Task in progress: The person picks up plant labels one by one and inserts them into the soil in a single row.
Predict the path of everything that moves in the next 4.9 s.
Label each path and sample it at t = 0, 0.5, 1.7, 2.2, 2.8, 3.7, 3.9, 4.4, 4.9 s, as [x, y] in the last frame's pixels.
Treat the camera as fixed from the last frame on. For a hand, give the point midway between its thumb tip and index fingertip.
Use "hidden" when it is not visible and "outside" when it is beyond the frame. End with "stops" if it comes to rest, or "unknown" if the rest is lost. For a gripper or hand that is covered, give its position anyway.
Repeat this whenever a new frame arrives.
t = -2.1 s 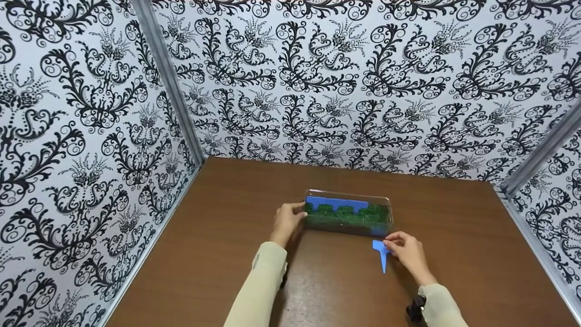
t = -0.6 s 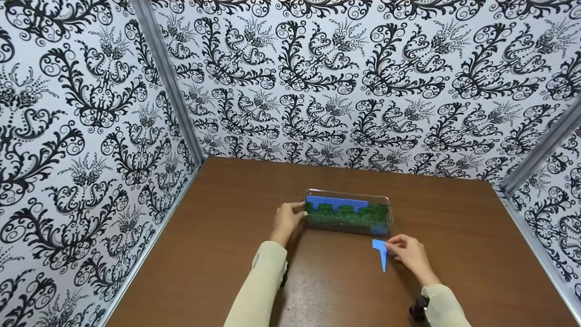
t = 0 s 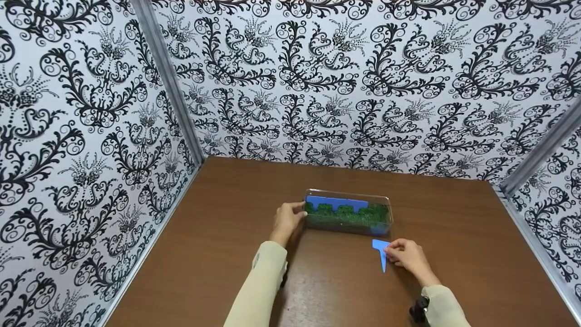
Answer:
blue T-shaped plant label: [382, 249] [382, 249] [383, 248] [381, 248] [380, 247] [380, 244] [380, 244] [383, 238] [385, 232]

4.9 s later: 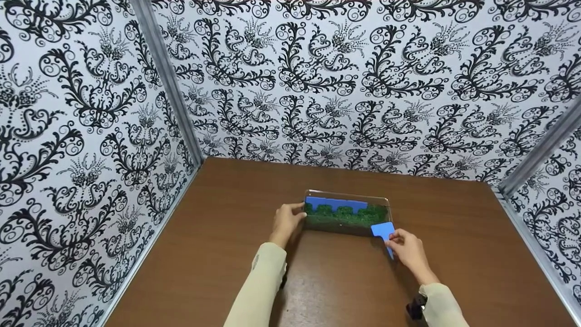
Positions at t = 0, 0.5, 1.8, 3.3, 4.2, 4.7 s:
blue T-shaped plant label: [384, 233] [386, 229] [387, 214] [383, 200] stops
right hand: [389, 244] [390, 239] [391, 223] [387, 208] [383, 207] [382, 207]

